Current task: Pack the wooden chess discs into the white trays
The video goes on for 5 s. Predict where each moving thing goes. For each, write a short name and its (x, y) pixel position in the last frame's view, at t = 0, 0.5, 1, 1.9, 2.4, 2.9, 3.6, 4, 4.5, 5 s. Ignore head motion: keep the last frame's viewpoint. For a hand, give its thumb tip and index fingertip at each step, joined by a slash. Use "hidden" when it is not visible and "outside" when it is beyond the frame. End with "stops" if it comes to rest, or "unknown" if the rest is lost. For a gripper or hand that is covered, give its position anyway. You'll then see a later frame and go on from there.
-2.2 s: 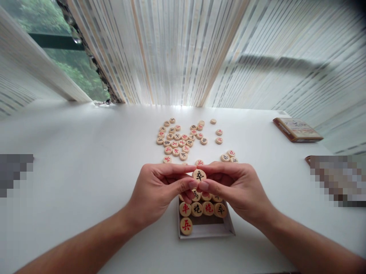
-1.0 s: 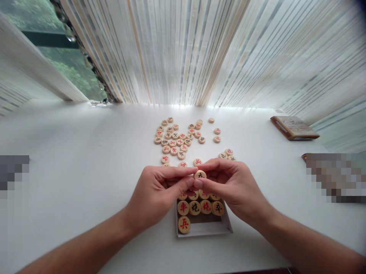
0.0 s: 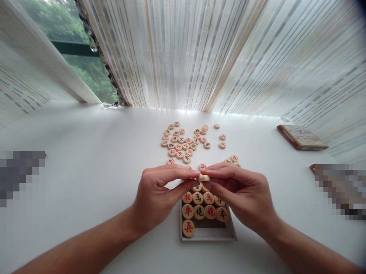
wooden chess disc with black 卒 character: (204, 178) (202, 177) (202, 178) (203, 180) (204, 181) (203, 182) (202, 178) (204, 182) (204, 191) (207, 228)
left hand: (199, 183)/(204, 175) (203, 184)/(204, 167) (204, 180)/(206, 171) (207, 197)/(219, 182) (205, 188)/(213, 173) (204, 183)/(211, 173) (202, 186)/(204, 178) (196, 184)/(205, 187) (189, 174)/(199, 177) (186, 172)/(196, 175)
right hand: (204, 185)/(205, 175) (203, 183)/(201, 170) (200, 189)/(201, 172) (198, 195)/(207, 191) (200, 195)/(205, 184) (196, 203)/(203, 184) (199, 193)/(200, 182) (196, 197)/(198, 180) (203, 197)/(205, 193) (208, 233)/(214, 233)

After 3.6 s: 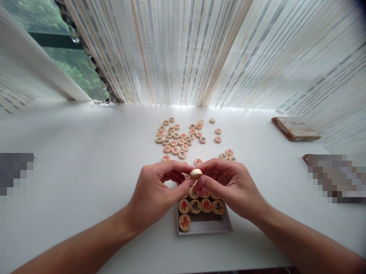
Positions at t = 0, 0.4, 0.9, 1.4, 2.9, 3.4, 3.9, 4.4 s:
wooden chess disc with black 卒 character: (196, 174) (198, 177) (199, 186) (203, 222) (197, 222) stops
left hand: (196, 181)/(199, 173) (191, 179)/(199, 182) (183, 170)/(193, 172) (181, 168)/(191, 170) stops
right hand: (193, 188)/(194, 178) (190, 192)/(192, 175) (198, 193)/(200, 189) (203, 227)/(209, 226) (207, 232)/(204, 237) (236, 150)/(233, 153) (242, 145)/(237, 147) (242, 155)/(235, 156)

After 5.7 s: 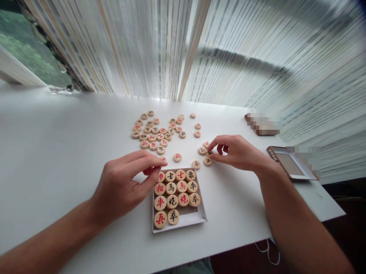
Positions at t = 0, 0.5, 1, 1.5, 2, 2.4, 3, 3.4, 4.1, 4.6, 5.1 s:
wooden chess disc with black 卒 character: (209, 153) (213, 155) (215, 145) (206, 147) (185, 174) (178, 183) (180, 179) (181, 181) (180, 179) (183, 185) (182, 179)
left hand: (156, 166)/(165, 168) (155, 165)/(165, 168) (131, 141)/(138, 138) (135, 142)/(140, 140) (177, 183)/(179, 173) (181, 186)/(189, 181) (181, 182)/(187, 175) (181, 183)/(189, 176) (180, 183)/(189, 173) (184, 193)/(192, 180) (183, 184)/(187, 167)
right hand: (212, 155)/(208, 154) (213, 160)/(213, 157) (210, 147)/(217, 147) (202, 150)/(204, 145) (186, 181)/(185, 170) (181, 197)/(181, 180) (181, 193)/(182, 177) (181, 194)/(183, 180) (181, 193)/(179, 174) (181, 197)/(183, 181) (184, 181)/(180, 168)

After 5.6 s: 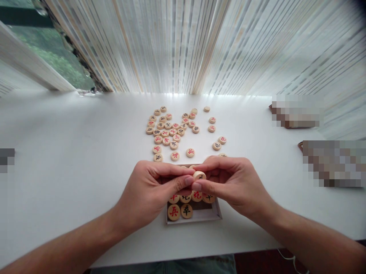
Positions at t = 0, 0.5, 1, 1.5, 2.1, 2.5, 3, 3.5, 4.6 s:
wooden chess disc with black 卒 character: (199, 178) (196, 179) (196, 177) (195, 172) (193, 169) (194, 170) (196, 176) (198, 180) (197, 178)
left hand: (202, 187)/(200, 167) (205, 198)/(203, 176) (199, 184)/(198, 173) (194, 179)/(196, 173) (194, 178)/(195, 161) (194, 177)/(197, 169) (197, 185)/(205, 168) (199, 190)/(212, 171) (198, 186)/(206, 172)
right hand: (192, 201)/(194, 176) (192, 184)/(186, 167) (194, 193)/(187, 163) (193, 187)/(192, 170) (195, 183)/(191, 162) (195, 189)/(190, 164) (194, 194)/(192, 175) (194, 183)/(199, 187) (192, 193)/(193, 182)

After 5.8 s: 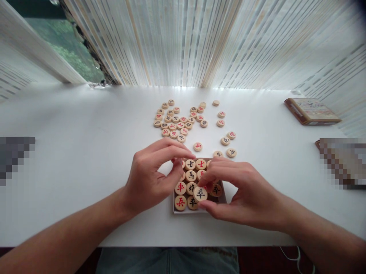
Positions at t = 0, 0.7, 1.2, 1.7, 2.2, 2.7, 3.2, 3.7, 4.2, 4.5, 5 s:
wooden chess disc with black 卒 character: (200, 194) (196, 198) (192, 202) stops
wooden chess disc with red 兵 character: (182, 149) (182, 149) (182, 149) (182, 149) (182, 149) (182, 149) (182, 149) (184, 149) (188, 149) (203, 164) (208, 164)
left hand: (179, 160)/(196, 161) (181, 163)/(199, 167) (181, 163)/(198, 167) (182, 162)/(195, 165) (170, 140)/(176, 138) (161, 130)/(166, 131) (174, 144)/(179, 142) (181, 152)/(191, 150) (189, 157)/(196, 130) (205, 174)/(215, 146) (208, 166)/(212, 162)
right hand: (200, 200)/(204, 194) (195, 207)/(197, 205) (195, 205)/(194, 214) (196, 204)/(196, 212) (227, 136)/(227, 145) (238, 123)/(235, 129) (225, 133)/(223, 139) (224, 135)/(222, 142) (215, 145)/(216, 152) (204, 166)/(204, 171) (204, 172)/(205, 169)

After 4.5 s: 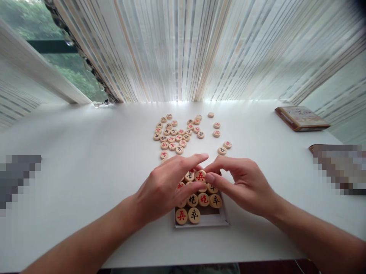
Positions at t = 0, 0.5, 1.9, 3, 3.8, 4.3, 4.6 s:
left hand: (204, 185)/(210, 159) (206, 178)/(209, 174) (211, 185)/(208, 163) (211, 184)/(208, 170) (215, 192)/(205, 177) (209, 189)/(205, 174) (208, 187)/(205, 174)
right hand: (202, 178)/(203, 183) (202, 184)/(203, 181) (203, 194)/(199, 171) (205, 192)/(201, 170) (205, 190)/(199, 172) (204, 188)/(204, 171) (204, 187)/(202, 171)

